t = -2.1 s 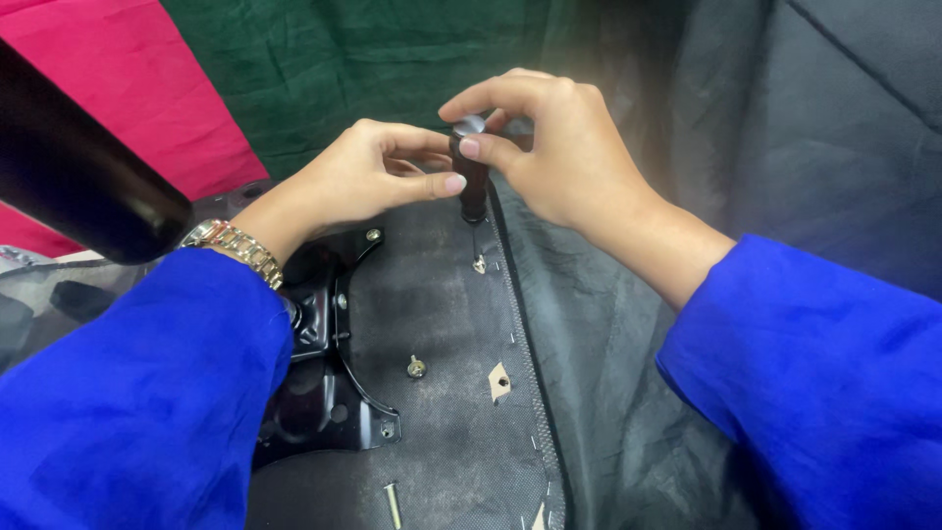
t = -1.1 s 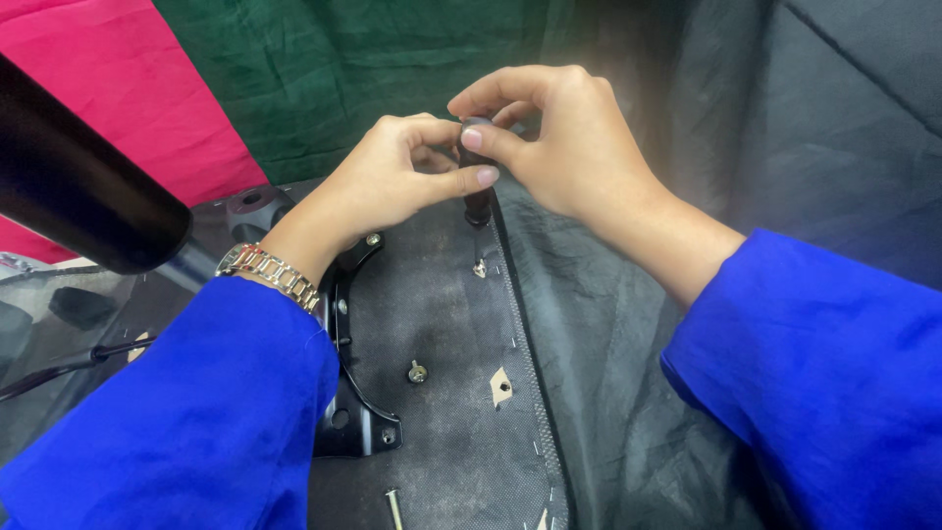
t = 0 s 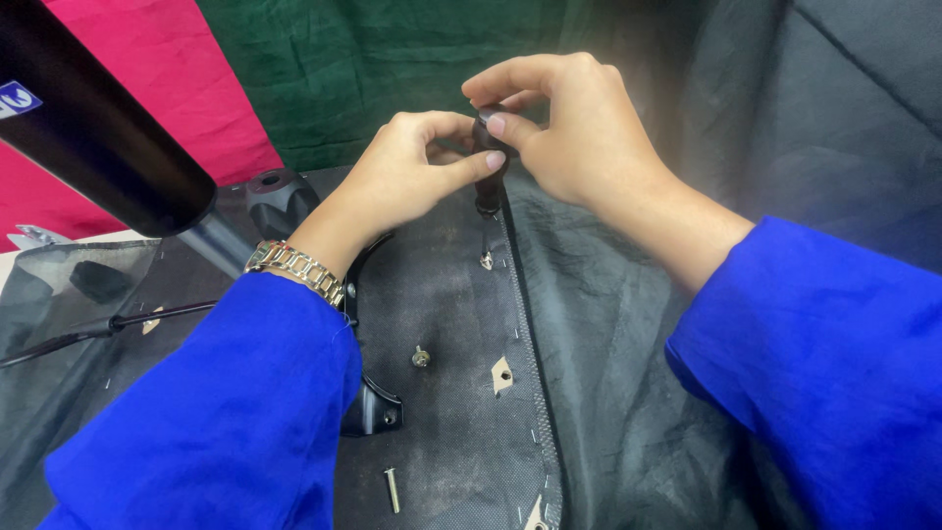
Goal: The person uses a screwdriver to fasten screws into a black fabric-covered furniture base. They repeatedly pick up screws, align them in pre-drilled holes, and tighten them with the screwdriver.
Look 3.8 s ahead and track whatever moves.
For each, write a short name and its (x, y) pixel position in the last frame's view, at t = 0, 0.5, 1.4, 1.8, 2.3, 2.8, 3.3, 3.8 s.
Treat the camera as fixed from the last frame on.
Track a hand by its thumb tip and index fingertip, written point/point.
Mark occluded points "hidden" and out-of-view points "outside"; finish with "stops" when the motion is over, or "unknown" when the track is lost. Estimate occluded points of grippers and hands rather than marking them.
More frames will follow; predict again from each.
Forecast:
black and red screwdriver: (489, 183) (484, 188) (487, 189) (486, 195) stops
left hand: (499, 160)/(492, 145) (502, 164)/(496, 121) (493, 170)/(489, 132) (486, 170)/(486, 124) (498, 179)/(474, 149) (493, 178)/(487, 138) (494, 175)/(475, 151) (500, 182)/(492, 147)
right hand: (489, 122)/(475, 87) (482, 130)/(469, 106) (483, 136)/(482, 112) (473, 139)/(481, 121) (462, 146)/(474, 122) (471, 150)/(467, 128) (471, 154)/(469, 126) (462, 148)/(469, 118)

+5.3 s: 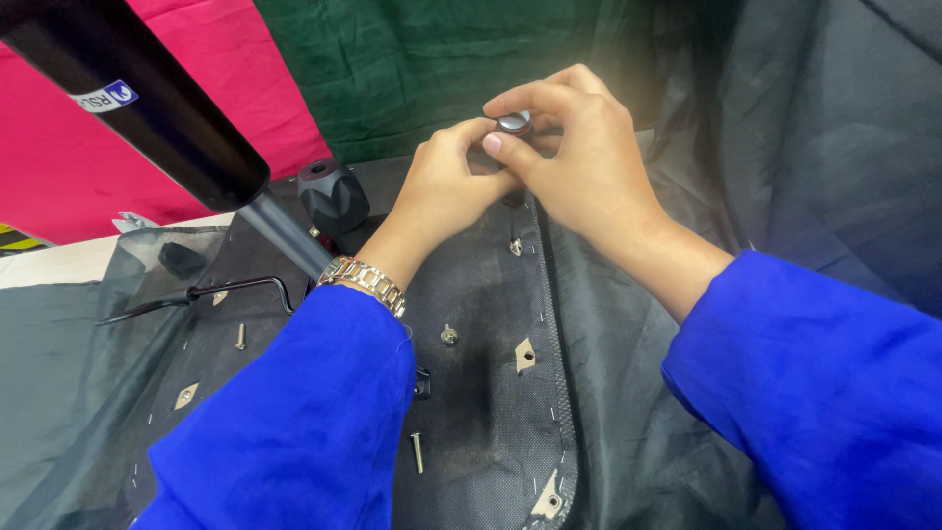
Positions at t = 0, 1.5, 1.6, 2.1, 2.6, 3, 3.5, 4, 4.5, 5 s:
right hand: (493, 140)/(491, 109) (486, 140)/(489, 108) (494, 139)/(490, 109) (501, 137)/(504, 101) (510, 143)/(506, 102) (507, 144)/(508, 106) (503, 145)/(511, 104) (499, 142)/(502, 102) (502, 143)/(507, 96) (516, 132)/(498, 91)

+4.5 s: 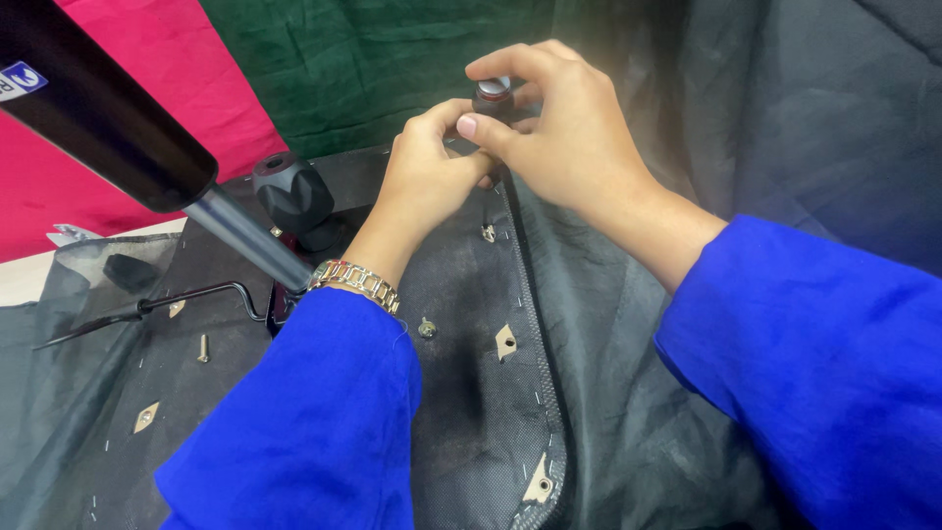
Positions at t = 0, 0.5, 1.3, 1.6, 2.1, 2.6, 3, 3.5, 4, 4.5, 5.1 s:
left hand: (508, 141)/(497, 111) (505, 137)/(495, 108) (507, 146)/(498, 118) (503, 133)/(490, 107) (509, 137)/(487, 116) (509, 138)/(486, 112) (515, 137)/(490, 112) (522, 148)/(489, 138) (506, 146)/(494, 108) (506, 132)/(503, 107) (504, 137)/(497, 121)
right hand: (473, 123)/(474, 74) (487, 111)/(465, 69) (466, 110)/(470, 69) (485, 109)/(471, 62) (485, 111)/(463, 62) (495, 110)/(462, 68) (480, 94)/(462, 57) (466, 111)/(461, 67) (469, 112)/(469, 79) (458, 107)/(457, 77) (464, 104)/(455, 83)

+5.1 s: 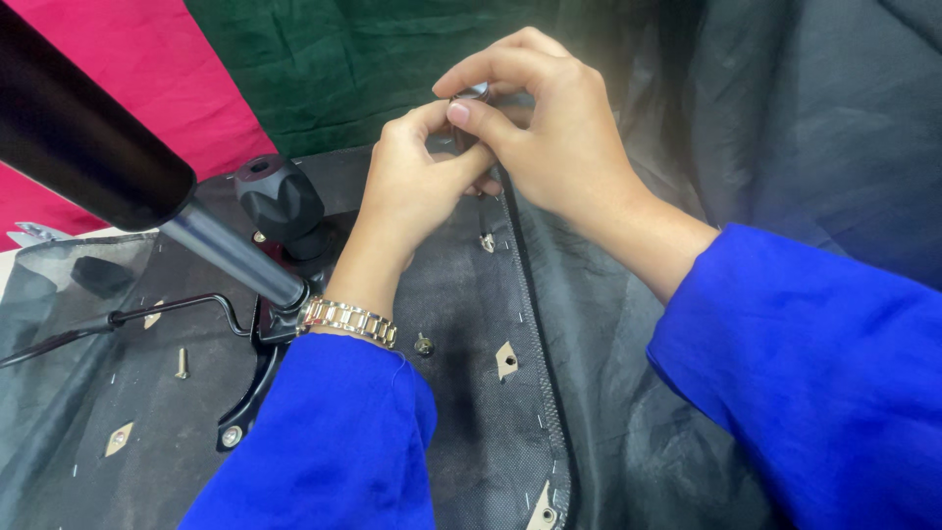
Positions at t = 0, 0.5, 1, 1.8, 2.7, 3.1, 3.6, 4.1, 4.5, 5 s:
right hand: (456, 106)/(447, 85) (457, 123)/(447, 76) (454, 121)/(438, 89) (452, 120)/(449, 85) (456, 123)/(454, 79) (457, 120)/(455, 74) (444, 123)/(442, 76) (453, 118)/(453, 68) (469, 103)/(450, 60) (459, 117)/(449, 89)

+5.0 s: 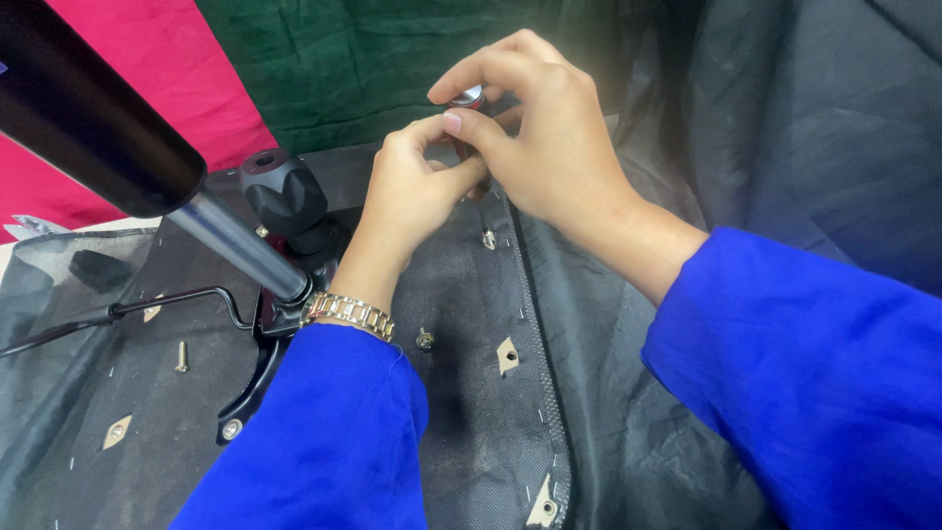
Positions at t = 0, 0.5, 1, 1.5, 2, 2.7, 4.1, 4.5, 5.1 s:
left hand: (489, 155)/(483, 144) (497, 157)/(486, 137) (499, 164)/(482, 157) (494, 161)/(475, 138) (499, 165)/(474, 141) (479, 140)/(466, 127) (489, 137)/(480, 109) (481, 140)/(469, 115) (482, 183)/(472, 144)
right hand: (454, 119)/(443, 91) (458, 112)/(449, 77) (456, 113)/(446, 77) (448, 113)/(446, 83) (452, 104)/(446, 67) (469, 93)/(443, 56) (463, 106)/(464, 65) (471, 119)/(462, 68) (460, 152)/(454, 119)

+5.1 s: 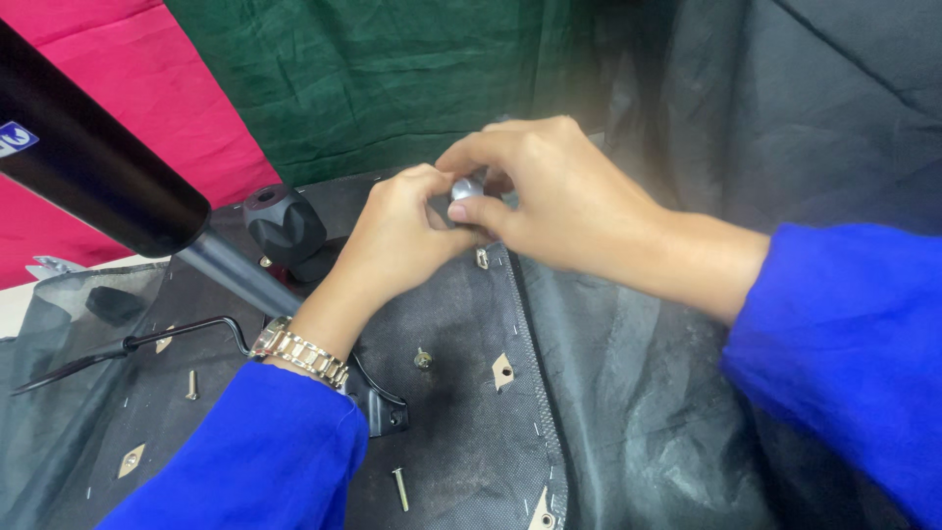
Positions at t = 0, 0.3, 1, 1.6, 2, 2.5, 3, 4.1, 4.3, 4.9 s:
black and red screwdriver: (469, 212) (465, 204) (581, 187) (555, 181) (513, 189) (506, 189) (480, 195) (447, 189) (450, 197) (458, 200)
left hand: (483, 231)/(472, 189) (482, 225)/(470, 186) (484, 295)/(459, 253) (487, 264)/(479, 262) (492, 268)/(485, 258) (495, 268)/(488, 260) (496, 270)/(490, 263) (464, 208)/(456, 187) (463, 211)/(449, 183) (482, 204)/(460, 180)
right hand: (457, 208)/(450, 173) (438, 216)/(453, 164) (665, 95)/(649, 118) (610, 109)/(604, 121) (528, 127)/(534, 125) (507, 126)/(520, 121) (475, 152)/(459, 142) (429, 167)/(406, 131) (415, 176)/(409, 143) (443, 166)/(427, 138)

